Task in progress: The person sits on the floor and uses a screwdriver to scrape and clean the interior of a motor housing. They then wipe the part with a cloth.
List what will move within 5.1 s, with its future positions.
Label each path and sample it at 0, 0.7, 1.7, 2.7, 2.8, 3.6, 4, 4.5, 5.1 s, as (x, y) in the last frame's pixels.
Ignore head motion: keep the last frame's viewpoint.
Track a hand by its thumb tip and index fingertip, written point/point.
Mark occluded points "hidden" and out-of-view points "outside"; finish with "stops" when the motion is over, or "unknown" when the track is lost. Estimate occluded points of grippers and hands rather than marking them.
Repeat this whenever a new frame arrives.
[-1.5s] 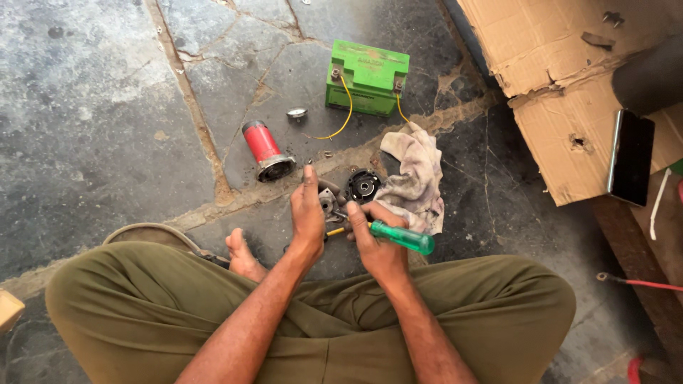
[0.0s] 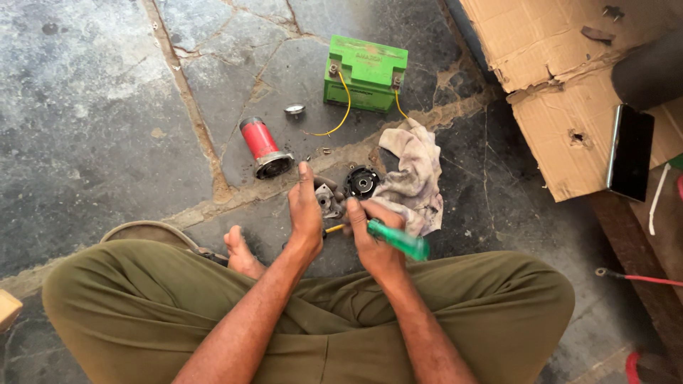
green-handled screwdriver: (380, 230) (378, 230) (378, 227) (378, 226) (371, 230) (378, 229) (364, 272) (341, 297) (340, 313)
grey metal motor housing cover: (326, 201) (325, 198) (326, 200) (326, 200) (325, 199) (328, 201) (330, 206) (330, 209) (333, 213)
left hand: (301, 166)/(330, 187) (298, 167)/(329, 188) (299, 167)/(329, 187) (298, 166)/(329, 187) (298, 165)/(329, 187) (301, 166)/(333, 189) (303, 171)/(337, 194) (296, 176)/(333, 195) (297, 186)/(334, 203)
right hand: (350, 201)/(350, 217) (348, 202)/(346, 208) (347, 199)/(346, 208) (345, 200)/(348, 213) (344, 201)/(348, 206) (349, 206)/(347, 215) (334, 249)/(340, 242) (316, 274)/(330, 261) (316, 291)/(329, 274)

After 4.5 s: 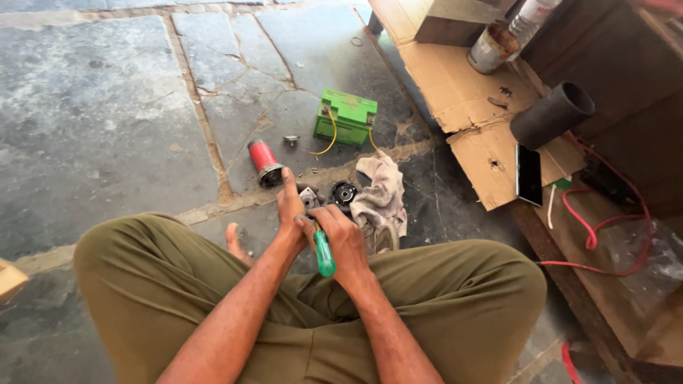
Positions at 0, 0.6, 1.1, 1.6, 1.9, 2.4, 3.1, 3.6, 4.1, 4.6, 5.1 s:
green-handled screwdriver: (320, 240) (320, 250) (349, 233) (342, 226) (333, 226) (325, 230) (322, 233) (318, 237) (325, 234) (328, 227) (335, 225)
left hand: (283, 170)/(311, 190) (282, 179)/(312, 196) (282, 169)/(310, 184) (283, 163)/(309, 183) (282, 162)/(309, 180) (284, 169)/(307, 188) (296, 176)/(308, 192) (298, 177)/(309, 192) (294, 174)/(306, 190) (295, 178)/(307, 192) (281, 170)/(303, 190)
right hand: (301, 220)/(311, 212) (302, 228)/(311, 218) (325, 210)/(325, 208) (321, 203)/(324, 197) (320, 201)/(324, 189) (315, 206)/(321, 193) (313, 210)/(318, 198) (312, 216)/(316, 201) (312, 210)/(317, 198) (315, 205)/(320, 192) (313, 202)/(318, 194)

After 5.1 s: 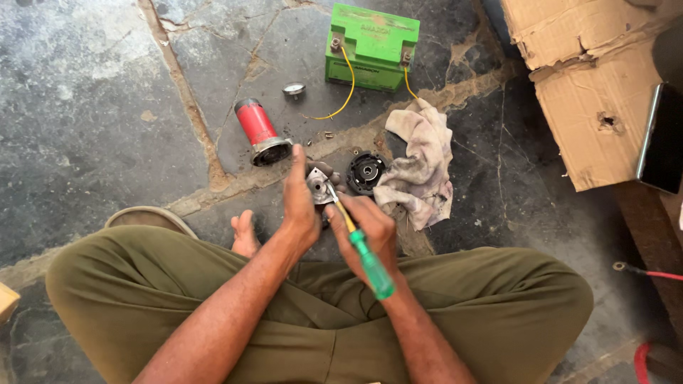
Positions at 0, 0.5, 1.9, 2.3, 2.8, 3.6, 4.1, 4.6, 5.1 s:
green-handled screwdriver: (359, 241) (349, 248) (348, 246) (347, 251) (347, 248) (353, 238) (352, 240) (342, 252) (353, 241)
grey metal motor housing cover: (319, 187) (322, 182) (333, 185) (331, 186) stops
left hand: (293, 148)/(324, 170) (285, 149)/(326, 168) (286, 154)/(338, 170) stops

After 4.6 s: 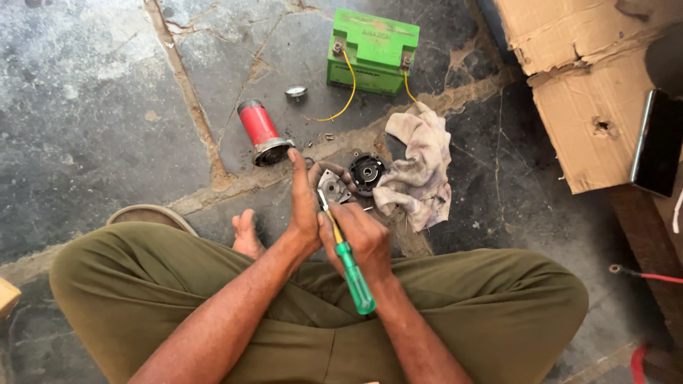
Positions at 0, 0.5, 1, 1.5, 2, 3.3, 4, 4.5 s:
green-handled screwdriver: (344, 251) (355, 240) (359, 235) (348, 247) (357, 239) (346, 248) (350, 242) (352, 251)

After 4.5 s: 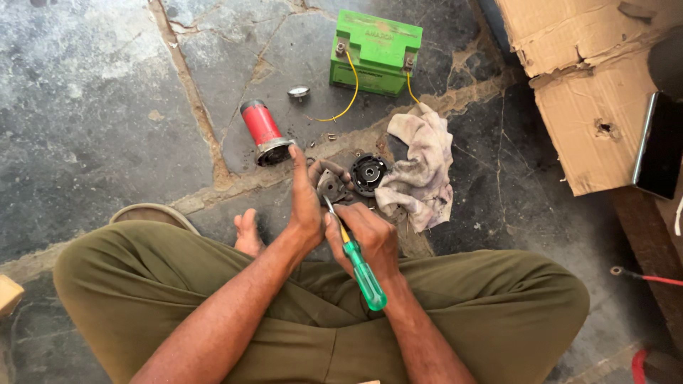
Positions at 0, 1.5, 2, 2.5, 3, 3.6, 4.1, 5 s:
green-handled screwdriver: (352, 252) (352, 251) (358, 241) (351, 247) (350, 247) (341, 253) (337, 256) (339, 249)
grey metal motor housing cover: (331, 187) (331, 189) (332, 188) (332, 187) (331, 189) (319, 178) stops
left hand: (290, 150)/(335, 173) (295, 151)/(336, 178) (296, 151)/(339, 180) (297, 152)/(338, 180) (296, 151)/(337, 177) (273, 145)/(318, 161) (281, 148)/(314, 159) (301, 155)/(314, 163)

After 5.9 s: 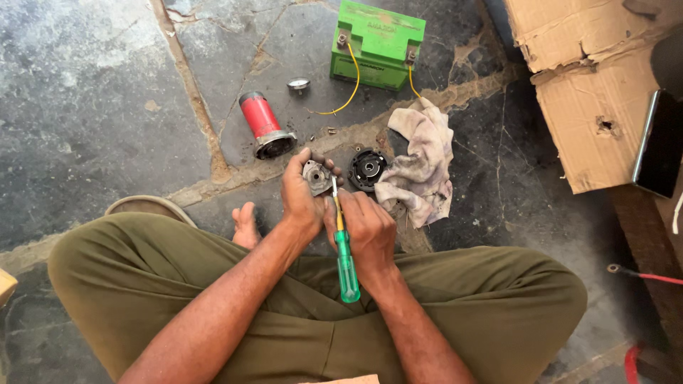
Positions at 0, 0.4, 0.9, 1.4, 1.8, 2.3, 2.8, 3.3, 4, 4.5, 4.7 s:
green-handled screwdriver: (343, 239) (340, 246) (340, 244) (341, 240) (335, 250) (336, 247) (335, 250) (340, 249) (341, 251) (342, 246) (344, 243)
left hand: (303, 153)/(316, 161) (305, 153)/(317, 161) (304, 155)/(318, 160) (302, 155)/(317, 156) (302, 155)/(316, 155) (300, 155)/(315, 156) (300, 154)/(314, 155) (308, 154)/(326, 153) (283, 144)/(326, 165) stops

